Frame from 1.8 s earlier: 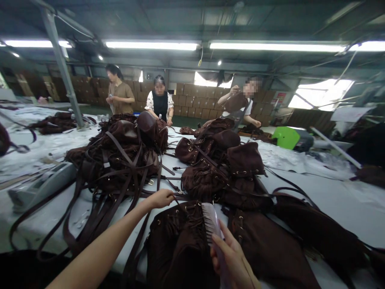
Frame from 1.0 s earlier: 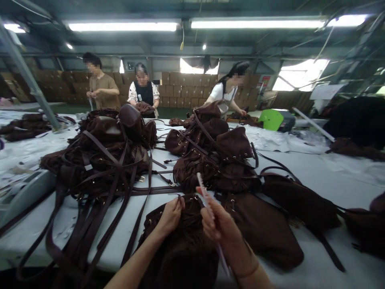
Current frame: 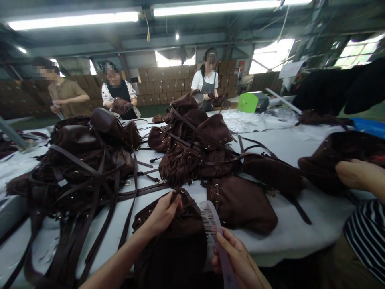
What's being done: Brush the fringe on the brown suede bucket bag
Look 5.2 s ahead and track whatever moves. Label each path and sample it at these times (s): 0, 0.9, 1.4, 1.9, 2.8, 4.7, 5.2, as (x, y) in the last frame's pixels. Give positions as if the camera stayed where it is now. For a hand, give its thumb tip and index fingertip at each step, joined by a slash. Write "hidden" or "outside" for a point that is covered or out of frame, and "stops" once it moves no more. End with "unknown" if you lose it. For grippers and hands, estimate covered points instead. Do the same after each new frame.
lilac plastic comb: (217, 239) (185, 254) (182, 216) (190, 238) (198, 227) outside (192, 250)
brown suede fringed bucket bag: (173, 241) (154, 243) (154, 245) (170, 245) (163, 235) hidden (176, 220)
left hand: (179, 198)/(181, 206) (196, 196)/(192, 199) (165, 211)/(165, 175) (188, 201)/(189, 203) (170, 177)/(166, 184) unknown
right hand: (214, 231)/(211, 228) (172, 214)/(171, 214) (181, 205)/(174, 184) (188, 222)/(184, 213) (188, 216)/(191, 197) outside (220, 254)/(197, 250)

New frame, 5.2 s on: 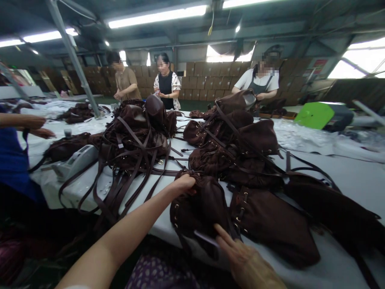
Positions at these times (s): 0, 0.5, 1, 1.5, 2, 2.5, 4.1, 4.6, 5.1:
lilac plastic comb: (209, 240) (229, 225) (211, 208) (212, 219) (213, 222) (220, 222) hidden hidden (206, 234)
brown suede fringed bucket bag: (200, 209) (200, 203) (200, 203) (201, 202) (204, 203) (202, 202) hidden hidden (183, 204)
left hand: (199, 181)/(200, 183) (184, 187)/(181, 181) (177, 204)/(183, 200) (193, 223)/(201, 218) (199, 227)/(201, 226) (187, 185)/(187, 186) unknown
right hand: (237, 258)/(213, 243) (224, 223)/(219, 225) (209, 208)/(206, 212) (209, 216)/(206, 218) (212, 217)/(206, 220) (220, 217)/(213, 218) unknown

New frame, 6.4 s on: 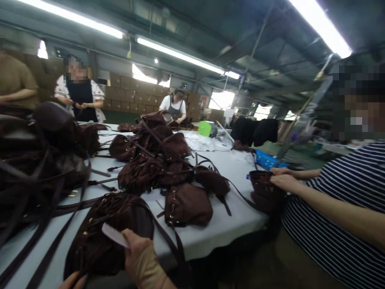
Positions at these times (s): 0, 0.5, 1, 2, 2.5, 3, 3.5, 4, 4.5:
lilac plastic comb: (120, 238) (127, 229) (134, 218) (105, 221) (121, 230) (136, 237) (95, 224) (109, 226) hidden
brown suede fringed bucket bag: hidden hidden (109, 230) (82, 242) (93, 234) (100, 228) (86, 238) (94, 232) (81, 228)
right hand: (125, 243)/(120, 239) (127, 224)/(129, 215) (134, 218)/(137, 215) (100, 211)/(95, 207) unknown

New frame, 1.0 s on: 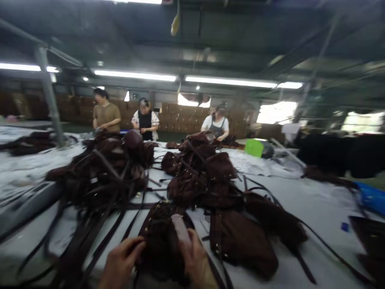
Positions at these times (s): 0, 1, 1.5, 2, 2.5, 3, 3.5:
lilac plastic comb: (183, 236) (163, 229) (174, 242) (185, 256) (155, 230) (162, 236) hidden
brown suede fringed bucket bag: (165, 238) (148, 242) (152, 238) (156, 236) (147, 240) (152, 237) (150, 228)
left hand: (143, 241)/(144, 240) (132, 198)/(134, 189) unknown
right hand: (184, 236)/(185, 234) (161, 218)/(155, 214) unknown

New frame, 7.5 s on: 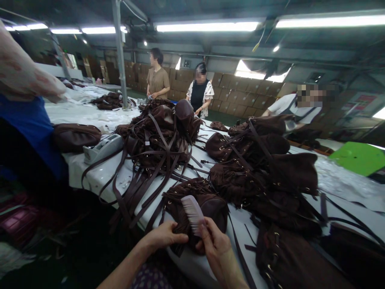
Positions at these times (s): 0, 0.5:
left hand: (188, 239)/(188, 237) (177, 224)/(175, 234)
right hand: (200, 221)/(196, 223) (200, 223)/(194, 205)

